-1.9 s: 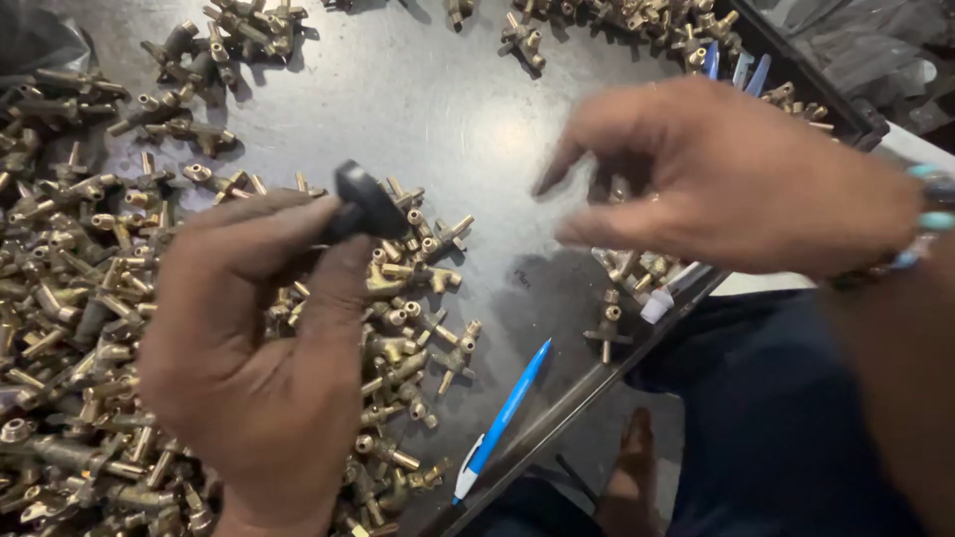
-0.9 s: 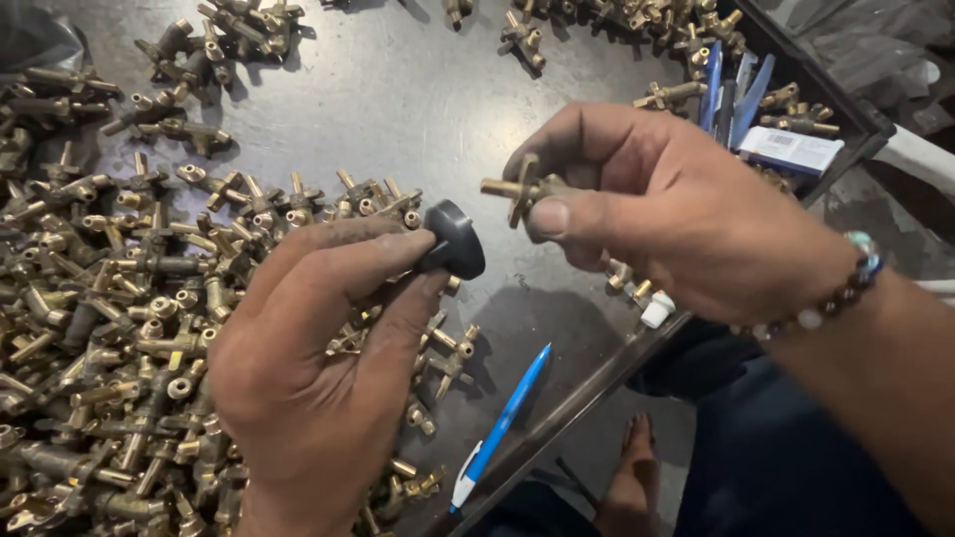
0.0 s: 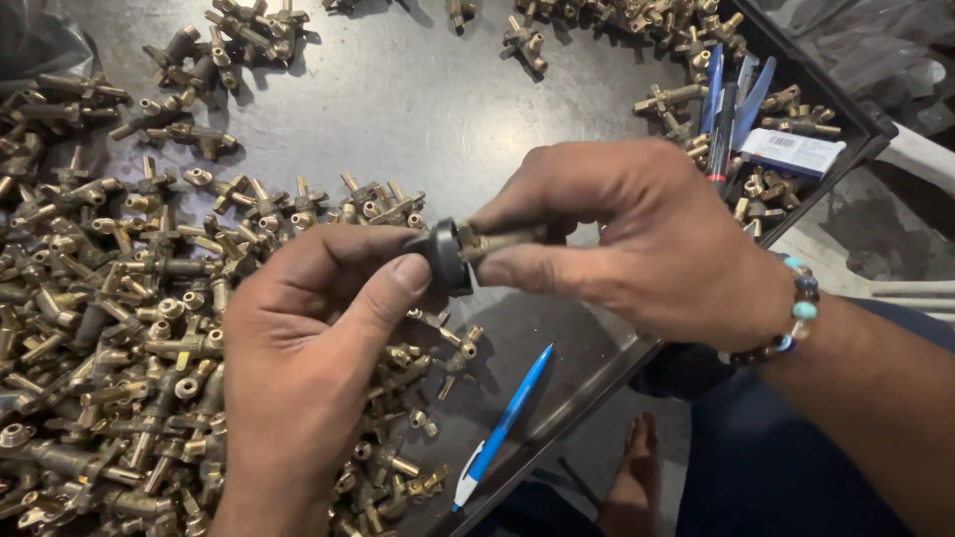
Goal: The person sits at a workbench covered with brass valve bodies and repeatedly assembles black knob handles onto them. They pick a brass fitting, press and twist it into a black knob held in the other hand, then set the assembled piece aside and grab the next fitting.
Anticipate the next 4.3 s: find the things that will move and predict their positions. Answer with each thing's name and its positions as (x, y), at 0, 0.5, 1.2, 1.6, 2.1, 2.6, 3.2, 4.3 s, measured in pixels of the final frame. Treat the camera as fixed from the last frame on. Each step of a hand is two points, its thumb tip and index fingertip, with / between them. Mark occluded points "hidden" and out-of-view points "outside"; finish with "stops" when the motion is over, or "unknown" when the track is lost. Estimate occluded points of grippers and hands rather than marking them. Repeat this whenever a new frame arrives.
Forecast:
black knob: (443, 257) (371, 210) (453, 249) (458, 248) (456, 247) (441, 247) (420, 234) (439, 244)
brass valve body: (492, 242) (512, 172) hidden hidden hidden hidden hidden hidden
brass valve body: hidden hidden (603, 192) (512, 210) (487, 227) (499, 222) hidden hidden
brass valve body: hidden hidden hidden hidden hidden hidden (623, 275) (513, 197)
left hand: (416, 267)/(416, 242) (364, 237)/(322, 223) (434, 280)/(415, 246) (436, 276)/(417, 248) (432, 282)/(416, 246) (423, 274)/(409, 254) (399, 263)/(378, 237) (421, 270)/(403, 240)
right hand: (493, 270)/(480, 249) (559, 146)/(524, 160) (587, 221)/(597, 175) (523, 167)/(517, 195) (507, 210)/(497, 221) (512, 193)/(496, 232) (632, 291)/(606, 242) (527, 209)/(533, 186)

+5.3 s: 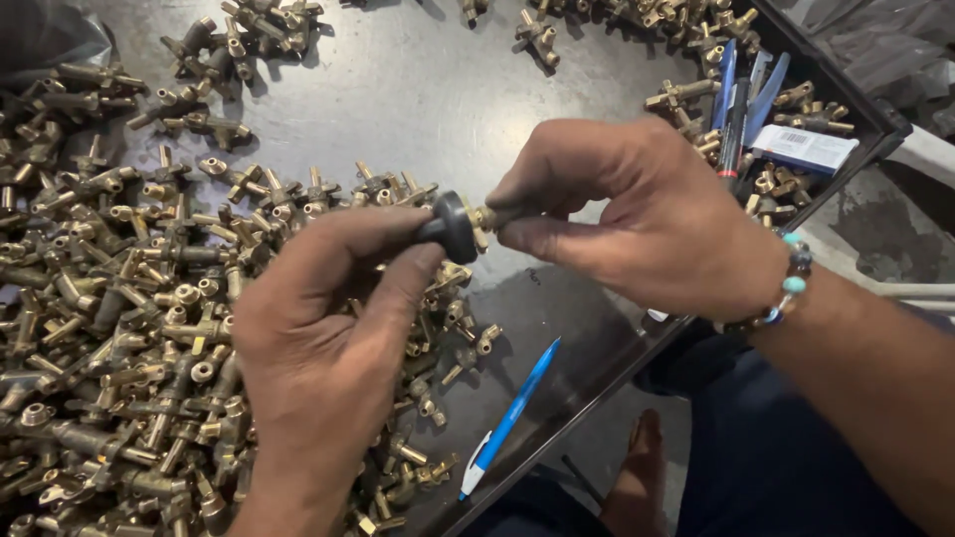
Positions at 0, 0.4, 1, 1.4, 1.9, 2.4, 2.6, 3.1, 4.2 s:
black knob: (452, 228) (422, 236) (369, 186) (432, 225) (450, 232) (466, 240) (463, 236) (451, 222) (453, 231)
brass valve body: (489, 219) (465, 223) (428, 194) hidden hidden hidden hidden hidden hidden
brass valve body: hidden hidden hidden (659, 225) (657, 195) (580, 185) (557, 172) (498, 212) (499, 218)
left hand: (433, 255)/(422, 219) (398, 245)/(394, 221) (362, 215)/(330, 207) (415, 247)/(389, 220) (436, 258)/(416, 230) (451, 265)/(435, 235) (447, 261)/(429, 234) (440, 251)/(418, 219) (440, 255)/(428, 235)
right hand: (511, 244)/(506, 223) (488, 243)/(477, 218) (555, 147)/(526, 86) (667, 253)/(635, 215) (656, 213)/(640, 179) (597, 193)/(609, 165) (580, 179)/(593, 143) (521, 195)/(488, 208) (511, 164)/(494, 232)

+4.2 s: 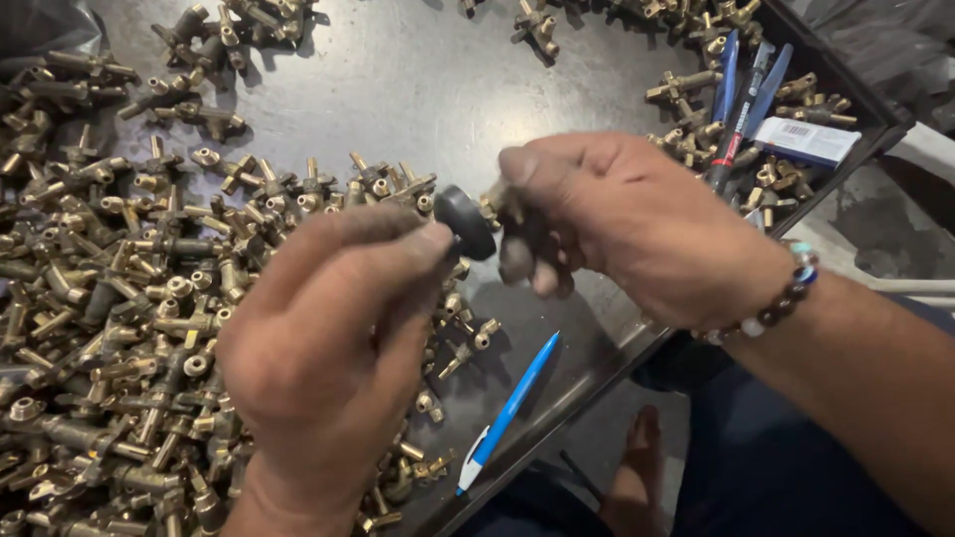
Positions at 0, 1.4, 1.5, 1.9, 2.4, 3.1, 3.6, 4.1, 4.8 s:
black knob: (463, 224) (433, 210) (433, 216) (456, 227) (491, 235) (482, 223) (446, 225) (342, 213) outside
brass valve body: hidden (643, 267) (634, 259) (602, 222) (575, 209) (520, 208) (488, 226) (499, 184) hidden
white ointment tube: (699, 277) (699, 277) (699, 277) (621, 253) (622, 293) stops
left hand: (448, 248)/(439, 228) (419, 241)/(396, 215) (422, 245)/(399, 219) (442, 252)/(423, 229) (469, 262)/(456, 233) (465, 252)/(452, 215) (428, 242)/(426, 211) (329, 241)/(293, 221) outside
right hand: (521, 157)/(501, 226) (660, 257)/(668, 222) (643, 262)/(655, 232) (613, 242)/(618, 204) (578, 234)/(576, 203) (555, 226)/(548, 197) (506, 244)/(505, 213) (512, 190)/(508, 170) (433, 410)/(436, 255)

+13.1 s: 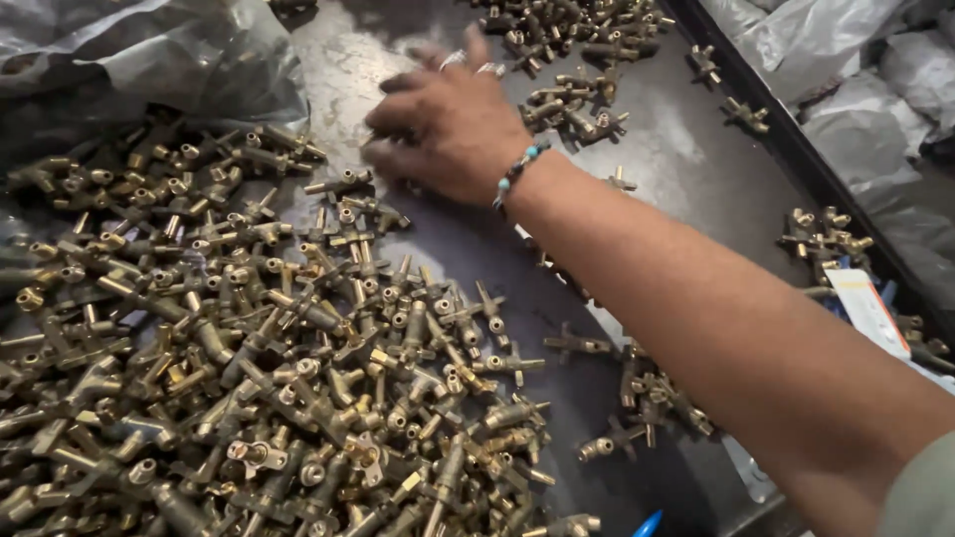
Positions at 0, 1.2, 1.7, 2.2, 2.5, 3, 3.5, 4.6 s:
brass valve body: hidden hidden hidden hidden hidden hidden (676, 451) outside
heap of brass valve bodies: (634, 380) (701, 360) (672, 398) (729, 419) (726, 425) (804, 391) (827, 418) (827, 418)
small bunch of brass valves: hidden (501, 166) (475, 148) (576, 305) hidden hidden hidden hidden
right hand: (373, 161)/(363, 130) (637, 317)/(619, 302) (472, 164)/(473, 131) (568, 325)/(539, 293) (595, 324)/(602, 315) (614, 476)/(615, 449) (734, 481)/(711, 426) outside

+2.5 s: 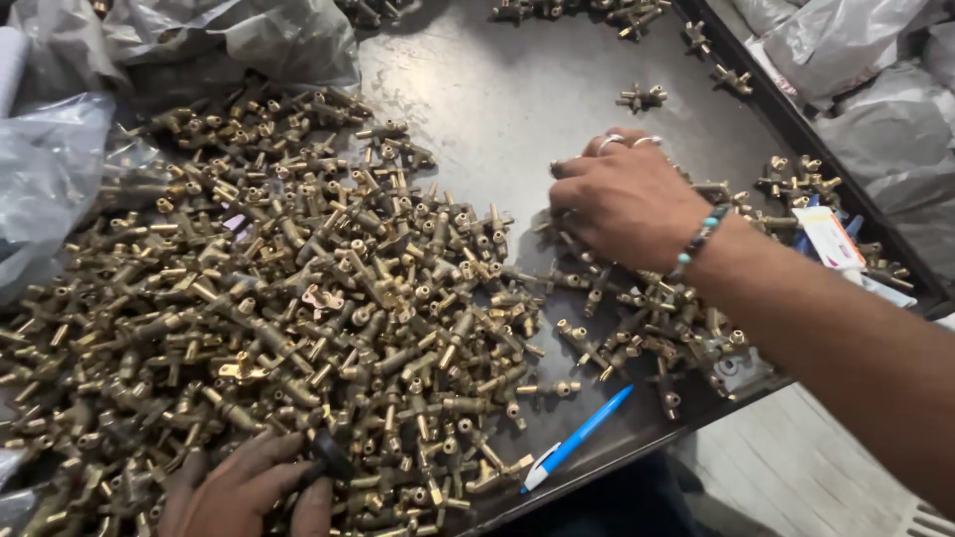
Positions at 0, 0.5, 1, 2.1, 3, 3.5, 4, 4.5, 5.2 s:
black knob: (330, 456) (329, 455) (369, 471) (556, 334) (528, 301) (547, 328) (552, 339) (549, 335) (499, 306)
brass valve body: hidden hidden (609, 278) (579, 334) (561, 299) (584, 325) (595, 338) (592, 331) (536, 115)
heap of brass valve bodies: (671, 298) (700, 233) stops
left hand: (319, 484)/(312, 460) (322, 486)/(313, 471) (360, 495)/(330, 471) (528, 346)/(525, 318) (503, 319)/(505, 303) (513, 352)/(524, 323) (530, 356)/(531, 326) (531, 353)/(529, 324) (488, 325)/(481, 305)
right hand: (569, 219)/(576, 213) (570, 310)/(570, 287) (644, 291)/(637, 264) (608, 330)/(573, 333) (579, 313)/(563, 297) (598, 316)/(564, 310) (608, 352)/(585, 309) (605, 338)/(575, 317) (548, 98)/(533, 91)

